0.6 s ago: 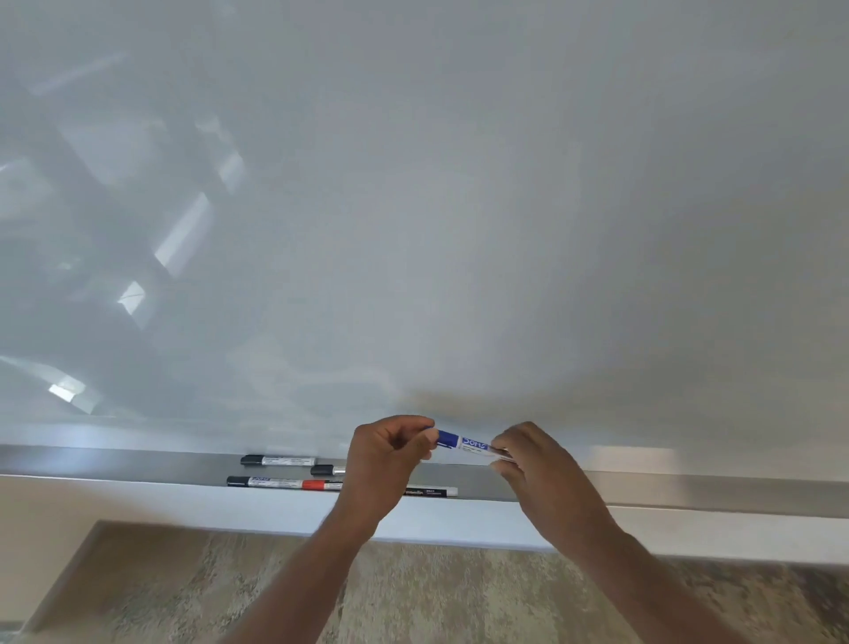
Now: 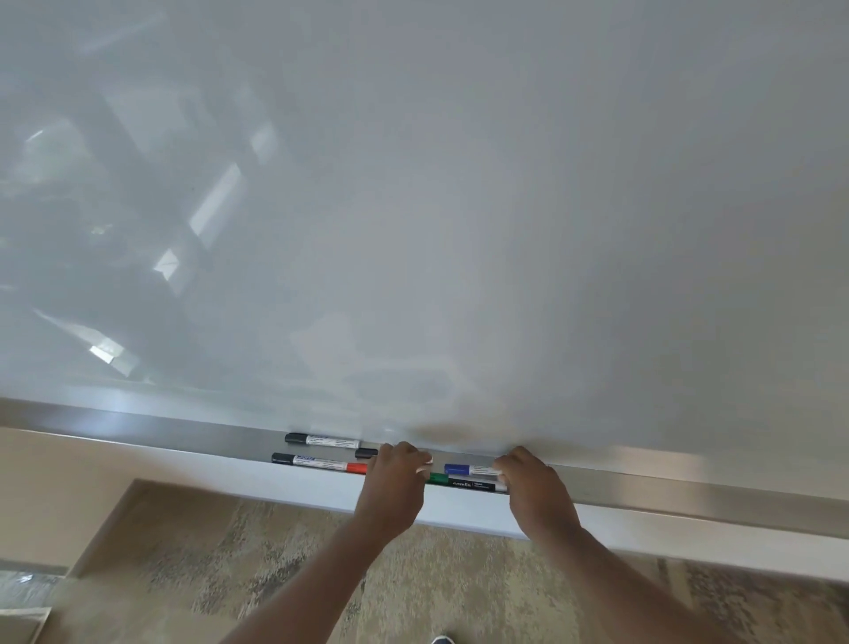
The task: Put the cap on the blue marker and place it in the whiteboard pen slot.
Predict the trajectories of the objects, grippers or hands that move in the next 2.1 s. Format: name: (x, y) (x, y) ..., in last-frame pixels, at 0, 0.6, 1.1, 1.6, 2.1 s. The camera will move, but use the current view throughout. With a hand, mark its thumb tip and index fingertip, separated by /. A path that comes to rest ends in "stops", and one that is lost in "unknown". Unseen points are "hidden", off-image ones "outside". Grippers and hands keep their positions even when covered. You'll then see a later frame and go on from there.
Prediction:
white marker with black cap: (322, 441) (322, 441) (322, 441) (322, 440) (301, 444)
left hand: (420, 468)/(430, 453) (397, 490)/(401, 462) (383, 501)/(383, 472) (344, 462)/(341, 454) (331, 465)/(322, 460)
right hand: (525, 491)/(501, 478) (523, 495)/(489, 474) (512, 492)/(479, 471) (509, 493)/(485, 473) (502, 493)/(477, 468)

